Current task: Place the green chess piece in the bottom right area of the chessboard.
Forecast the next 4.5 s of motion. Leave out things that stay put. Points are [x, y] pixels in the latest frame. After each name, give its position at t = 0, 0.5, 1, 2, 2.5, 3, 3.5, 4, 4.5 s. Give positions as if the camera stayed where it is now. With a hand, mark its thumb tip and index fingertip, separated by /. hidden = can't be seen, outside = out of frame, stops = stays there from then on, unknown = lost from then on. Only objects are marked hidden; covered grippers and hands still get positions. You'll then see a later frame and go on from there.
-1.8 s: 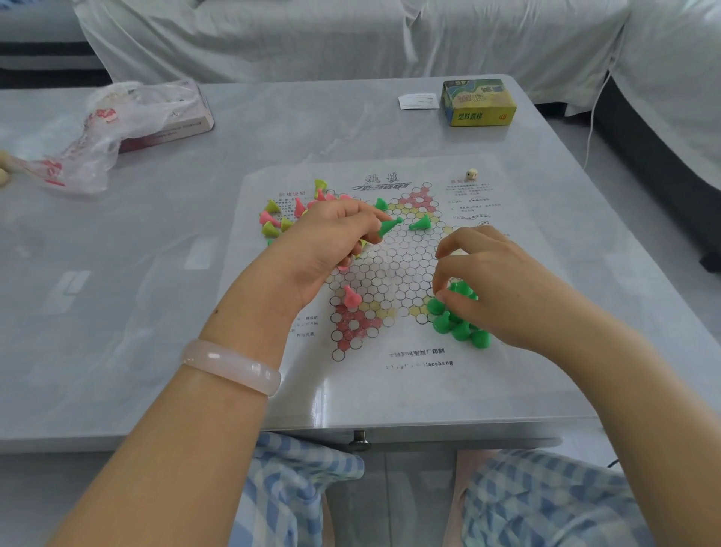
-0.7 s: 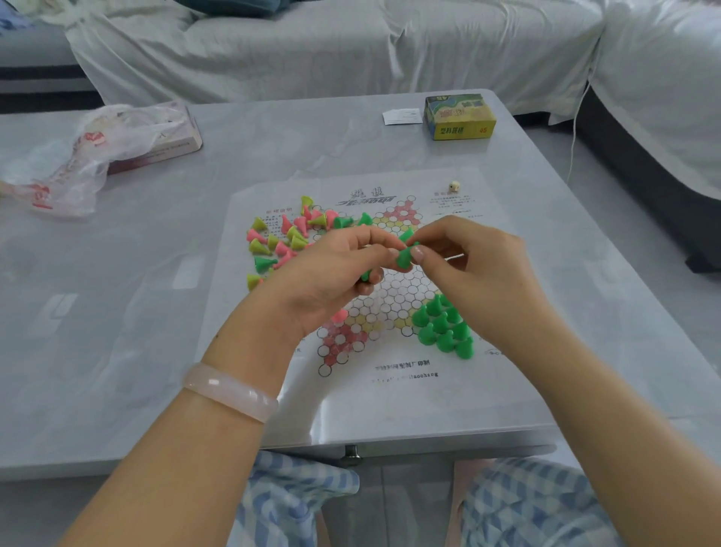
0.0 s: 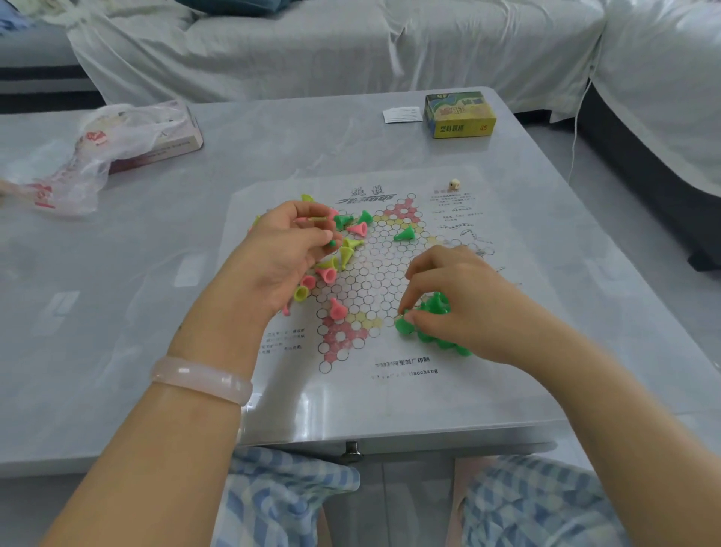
green cone chess piece: [333, 242] [343, 229] [344, 230] [347, 232] [353, 237] [351, 237] [351, 238] [388, 266] [424, 245]
left hand: [329, 237]/[338, 216] [343, 218]/[345, 216] [346, 221]/[348, 220] [350, 218]/[352, 222] [347, 228]/[355, 225] [346, 229]/[353, 226] [346, 227]/[355, 226] [390, 247]/[401, 245] [268, 228]/[277, 228]
right hand: [399, 309]/[392, 310] [399, 307]/[392, 307] [399, 308]/[392, 306] [474, 246]/[459, 247] [446, 267]/[437, 267] [452, 279]/[443, 281] [458, 279]/[443, 270] [399, 265]/[389, 258] [432, 236]/[423, 237]

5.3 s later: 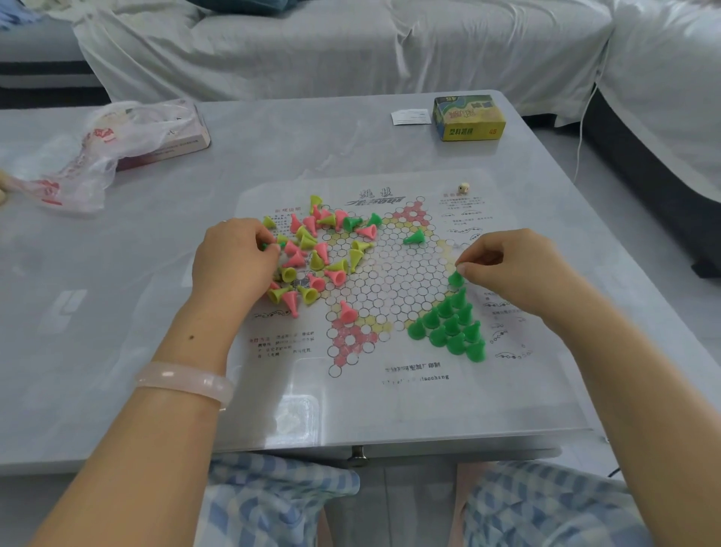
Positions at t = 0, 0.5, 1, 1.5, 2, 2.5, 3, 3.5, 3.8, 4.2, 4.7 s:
green cone chess piece: [416, 238] [416, 238] [416, 238] [412, 237] [399, 220] [385, 210] [407, 235] [451, 259] [442, 287] [442, 295] [441, 295]
green cone chess piece: [265, 245] [289, 236] [315, 225] [329, 209] [317, 211] [310, 219] [343, 227] stops
left hand: [270, 237]/[274, 237] [275, 228]/[277, 230] [303, 220]/[309, 216] [334, 211]/[338, 212] [324, 208]/[349, 210] [342, 198]/[338, 208] [376, 201]/[371, 228] [363, 221]/[349, 242] [358, 219]/[347, 241] [363, 220]/[352, 240] [369, 219]/[357, 241]
right hand: [460, 262]/[454, 266] [456, 263]/[451, 268] [453, 256]/[449, 265] [413, 228]/[403, 217] [400, 215]/[383, 197] [383, 210]/[376, 205] [386, 226]/[373, 191] [451, 246]/[445, 241] [442, 270]/[433, 269] [439, 278]/[429, 273] [434, 276]/[427, 275]

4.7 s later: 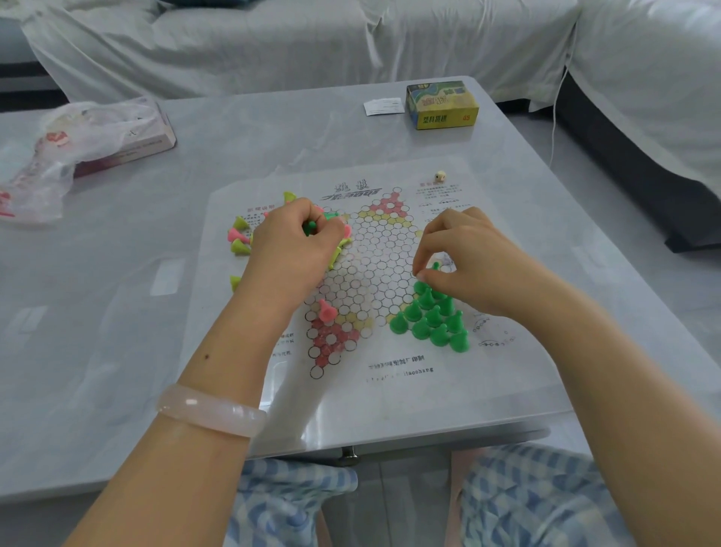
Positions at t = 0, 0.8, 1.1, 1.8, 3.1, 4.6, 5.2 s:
green cone chess piece: hidden hidden [353, 246] hidden [392, 235] [456, 188] [410, 232]
green cone chess piece: [330, 215] [330, 215] [330, 215] [330, 215] hidden [329, 217] [301, 219]
green cone chess piece: [310, 227] [308, 227] [325, 237] hidden [347, 240] hidden hidden
left hand: [342, 213]/[331, 236] [341, 210]/[331, 230] [372, 212]/[349, 239] [387, 273]/[403, 261] [396, 236]/[394, 232] [328, 214]/[320, 214] [286, 217]/[306, 228]
right hand: [413, 268]/[407, 267] [414, 272]/[406, 271] [406, 249]/[398, 247] [421, 222]/[399, 224] [408, 221]/[398, 231] [438, 187]/[427, 188] [406, 232]/[400, 233]

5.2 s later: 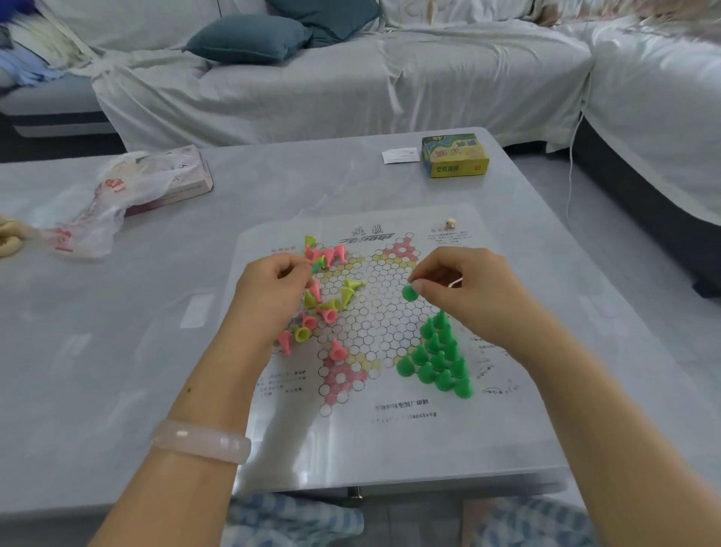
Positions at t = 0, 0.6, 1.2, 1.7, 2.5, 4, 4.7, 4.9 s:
green cone chess piece: [410, 292] [409, 337] [410, 341] stops
green cone chess piece: [318, 265] [327, 266] [332, 273] [332, 272] [333, 273] [382, 315] [398, 350] [398, 351]
green cone chess piece: hidden [301, 277] [312, 280] [311, 281] [310, 282] [349, 306] [331, 292] [330, 292]
left hand: [305, 264]/[322, 275] [315, 259]/[329, 265] [328, 263]/[339, 268] [325, 264]/[337, 270] [324, 265]/[336, 272] [390, 312]/[383, 298] [353, 278]/[354, 280] [351, 279]/[354, 281]
right hand: [413, 282]/[407, 283] [405, 322]/[401, 326] [407, 328]/[404, 330] [411, 327]/[403, 323] [410, 325]/[406, 328] [386, 298]/[383, 301] [396, 335]/[395, 338] [395, 336]/[396, 339]

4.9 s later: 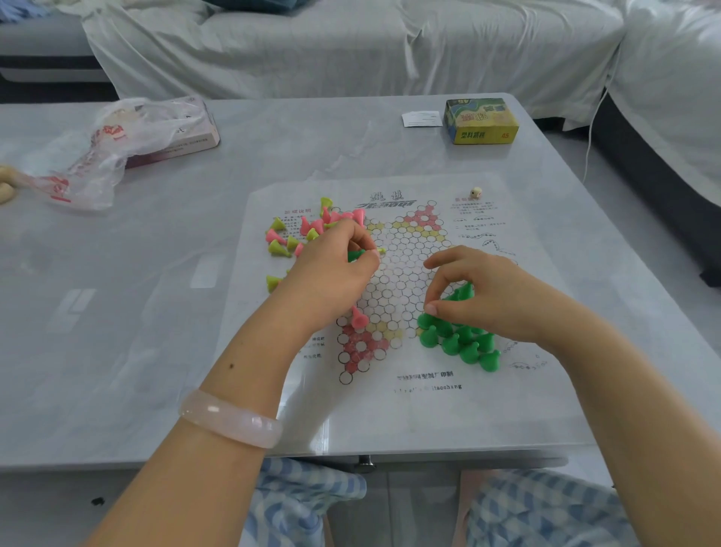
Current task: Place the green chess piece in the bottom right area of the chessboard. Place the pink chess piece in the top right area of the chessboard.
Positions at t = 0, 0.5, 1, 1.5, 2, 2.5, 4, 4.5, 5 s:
green cone chess piece: [355, 255] [355, 257] [360, 257] [389, 278] [410, 299] [410, 331] hidden [411, 328] [411, 328]
pink cone chess piece: [358, 319] [358, 319] [358, 319] [358, 319] [361, 320] [359, 322] [294, 214] [203, 207] [220, 232]
pink cone chess piece: hidden hidden hidden hidden [346, 221] [346, 221] hidden [340, 214] [342, 205]
left hand: [377, 242]/[380, 244] [373, 247]/[381, 246] [366, 261]/[384, 250] [399, 283]/[403, 204] [362, 302]/[371, 294] [366, 314]/[375, 305] [327, 237]/[351, 223] [246, 210]/[259, 194] [266, 221]/[282, 205]
right hand: [421, 305]/[422, 308] [420, 306]/[420, 310] [422, 288]/[414, 289] [399, 265]/[391, 262] [407, 286]/[410, 288] [401, 318]/[406, 317] [400, 239]/[384, 238] [343, 214]/[322, 201] [338, 209]/[335, 204]

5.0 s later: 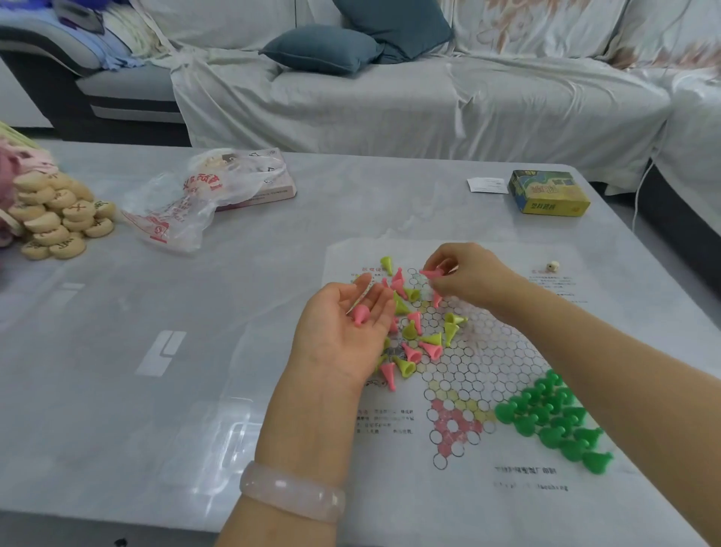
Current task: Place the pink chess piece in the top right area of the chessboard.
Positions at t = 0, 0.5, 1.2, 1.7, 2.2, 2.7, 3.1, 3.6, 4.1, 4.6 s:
pink cone chess piece: [360, 315] [432, 319] hidden hidden [455, 295] [460, 296] hidden hidden hidden hidden
pink cone chess piece: [431, 274] [430, 292] [525, 268] [510, 272] stops
pink cone chess piece: hidden hidden hidden hidden [430, 306] [478, 278] [583, 275] [568, 274] [522, 272] [513, 282]
pink cone chess piece: [436, 299] [436, 299] [436, 299] [436, 299] [436, 299] [436, 299] [436, 299] [436, 297] [465, 251] [463, 261]
left hand: [367, 289]/[382, 273] [423, 281]/[442, 273] [444, 267]/[459, 282] [425, 260]/[456, 263] [430, 270]/[447, 260] [434, 271]/[457, 264] [394, 269]/[413, 255] [427, 281]/[444, 278] [466, 253]/[466, 250] [458, 260]/[452, 253]
right hand: [423, 276]/[419, 270] [427, 298]/[414, 288] [521, 264]/[518, 262] [510, 263]/[505, 261] [517, 249]/[520, 225] [470, 287]/[469, 270] [568, 275]/[573, 272] [563, 275]/[558, 267] [523, 267]/[519, 267] [519, 272]/[514, 272]

